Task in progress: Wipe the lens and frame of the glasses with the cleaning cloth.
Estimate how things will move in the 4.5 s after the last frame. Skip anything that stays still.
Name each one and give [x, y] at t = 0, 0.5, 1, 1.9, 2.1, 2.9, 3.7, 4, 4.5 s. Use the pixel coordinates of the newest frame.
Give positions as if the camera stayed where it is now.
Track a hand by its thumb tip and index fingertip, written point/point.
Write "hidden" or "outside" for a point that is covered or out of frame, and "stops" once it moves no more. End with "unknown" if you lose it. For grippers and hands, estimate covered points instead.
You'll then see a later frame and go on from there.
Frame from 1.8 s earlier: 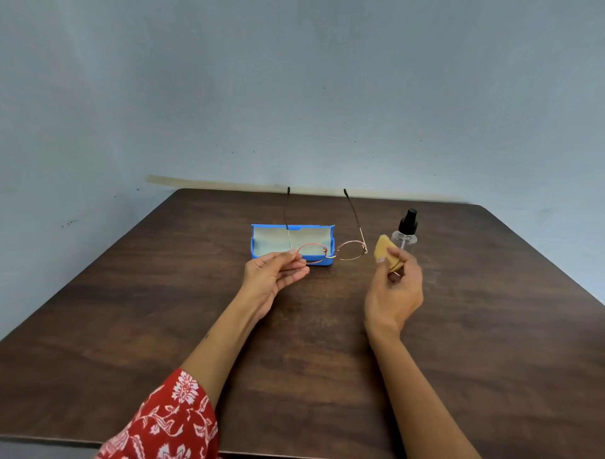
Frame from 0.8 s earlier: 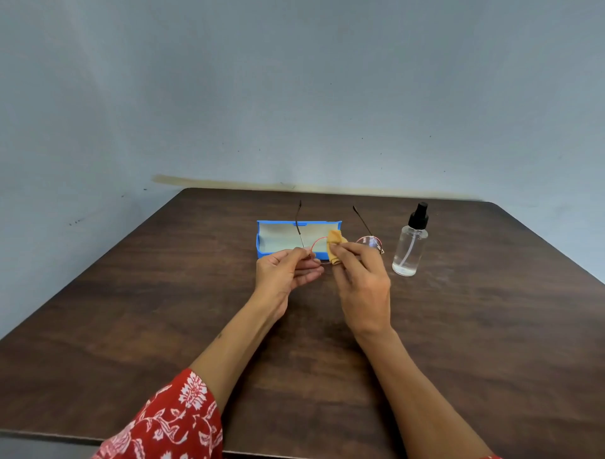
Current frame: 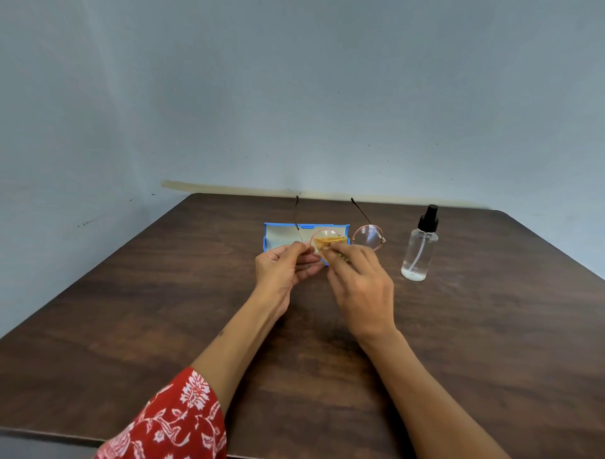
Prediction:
right hand: [333, 258]/[329, 247] [337, 259]/[334, 246] [338, 254]/[337, 242] [332, 264]/[330, 250] [336, 256]/[334, 241] [340, 259]/[339, 245] [325, 272]/[324, 257] [337, 259]/[336, 242] [331, 266]/[332, 245]

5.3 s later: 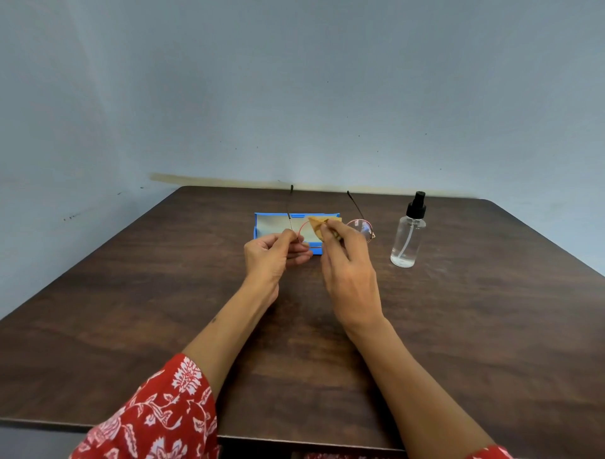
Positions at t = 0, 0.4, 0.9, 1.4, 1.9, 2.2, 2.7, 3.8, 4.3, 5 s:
gold wire-frame glasses: [338, 229] [328, 226] [328, 227] [329, 228] [331, 229] [329, 229] [328, 230] [328, 231] [330, 232] [325, 230]
yellow cleaning cloth: [321, 225] [332, 232] [348, 228] [365, 224] [362, 223] [339, 230] [339, 227] [365, 225] [365, 226] [334, 232]
right hand: [329, 249]/[328, 227] [338, 253]/[335, 236] [351, 250]/[349, 230] [364, 241]/[367, 221] [364, 239]/[369, 220] [342, 247]/[343, 228] [343, 248]/[345, 223] [364, 239]/[368, 222] [364, 241]/[370, 223] [341, 252]/[340, 231]

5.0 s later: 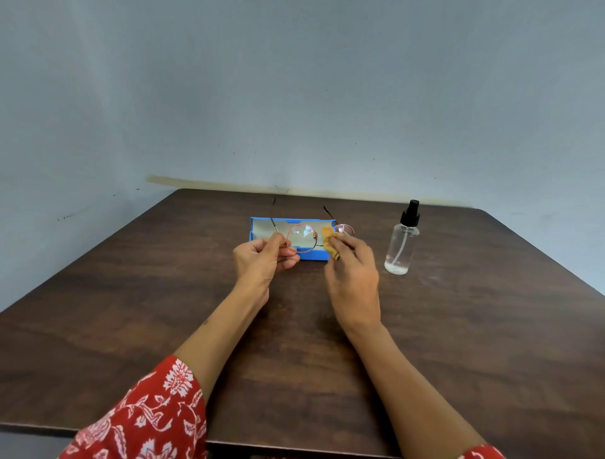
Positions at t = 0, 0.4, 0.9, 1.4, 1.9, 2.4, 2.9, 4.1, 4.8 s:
gold wire-frame glasses: [320, 236] [321, 235] [323, 236] [321, 236] [321, 234] [321, 233] [321, 234] [329, 265] [324, 274]
yellow cleaning cloth: [329, 238] [324, 238] [327, 235] [335, 236] [346, 241] [333, 238] [335, 239] [367, 256] [364, 257]
left hand: [283, 241]/[291, 243] [282, 239]/[290, 242] [285, 240]/[292, 243] [283, 239]/[291, 242] [282, 236]/[289, 240] [282, 235]/[289, 240] [281, 236]/[289, 240] [294, 252]/[294, 248] [294, 267]/[292, 259]
right hand: [335, 258]/[335, 237] [327, 256]/[329, 237] [332, 254]/[334, 235] [338, 255]/[338, 237] [347, 256]/[345, 242] [336, 257]/[335, 241] [339, 256]/[338, 239] [377, 252]/[371, 248] [360, 256]/[368, 249]

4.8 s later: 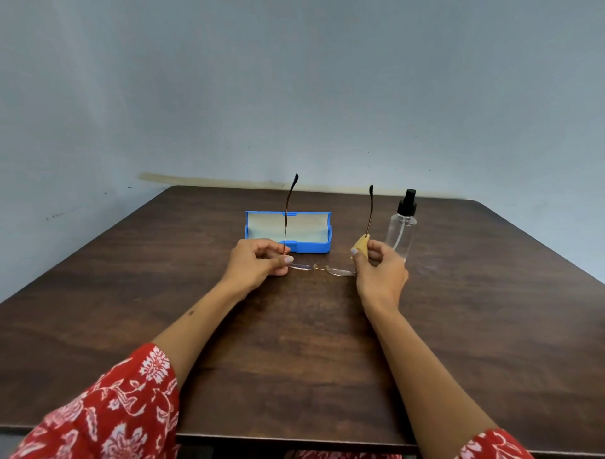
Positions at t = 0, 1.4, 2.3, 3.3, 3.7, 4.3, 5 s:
yellow cleaning cloth: [361, 247] [373, 227] [365, 236] [361, 230] [376, 193] [367, 192] [366, 208]
right hand: [358, 247]/[365, 239] [366, 230]/[370, 219] [363, 236]/[366, 228] [358, 228]/[363, 226] [371, 189]/[373, 189] [363, 189]/[366, 187] [363, 209]/[366, 204]

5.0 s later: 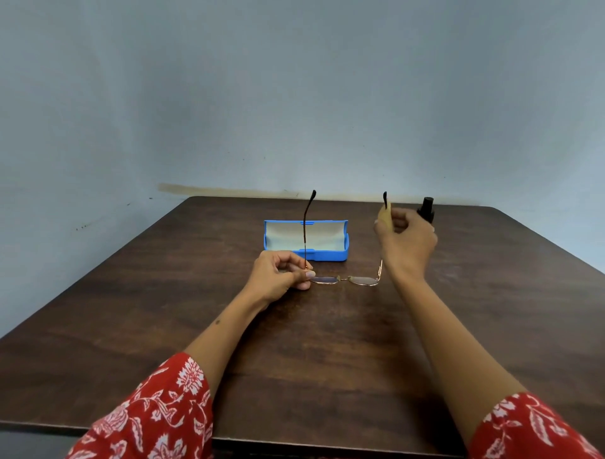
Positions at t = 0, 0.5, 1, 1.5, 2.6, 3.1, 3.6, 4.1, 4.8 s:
yellow cleaning cloth: [385, 217] [390, 203] [391, 196] [361, 186] [307, 248] [307, 235] [307, 236] [306, 227] [309, 213]
right hand: [382, 218]/[384, 213] [387, 201]/[387, 200] [389, 188]/[388, 193] [359, 180]/[357, 181] [301, 239]/[303, 239] [302, 228]/[304, 229] [302, 230]/[305, 230] [302, 222]/[305, 222] [305, 204]/[310, 205]

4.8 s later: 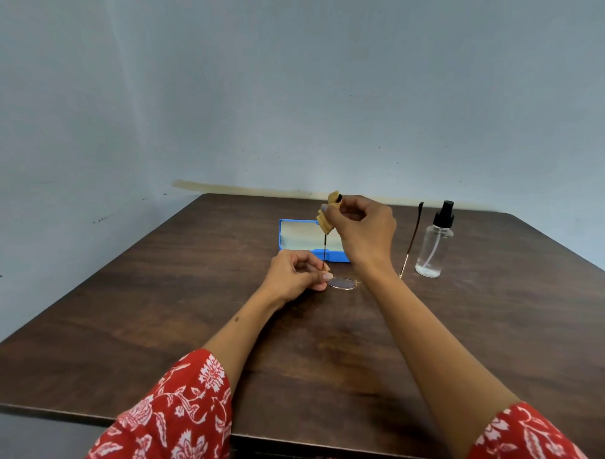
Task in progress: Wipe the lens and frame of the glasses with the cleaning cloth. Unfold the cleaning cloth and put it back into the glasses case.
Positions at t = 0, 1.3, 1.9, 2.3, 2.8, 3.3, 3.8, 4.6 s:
gold wire-frame glasses: [358, 280] [369, 279] [391, 287] stops
yellow cleaning cloth: [328, 213] [407, 279] [426, 286] [433, 289] [341, 296] [301, 273] [301, 272] [287, 270]
left hand: [329, 277]/[325, 272] [335, 276]/[333, 269] [355, 280]/[353, 272] [357, 284]/[354, 275] [327, 280]/[324, 281] [299, 266]/[307, 261] [295, 265]/[296, 263] [299, 268]/[305, 259]
right hand: [324, 204]/[329, 204] [399, 272]/[404, 267] [425, 268]/[423, 273] [433, 271]/[431, 274] [351, 292]/[342, 288] [311, 270]/[305, 246] [309, 259]/[313, 257] [310, 237]/[322, 248]

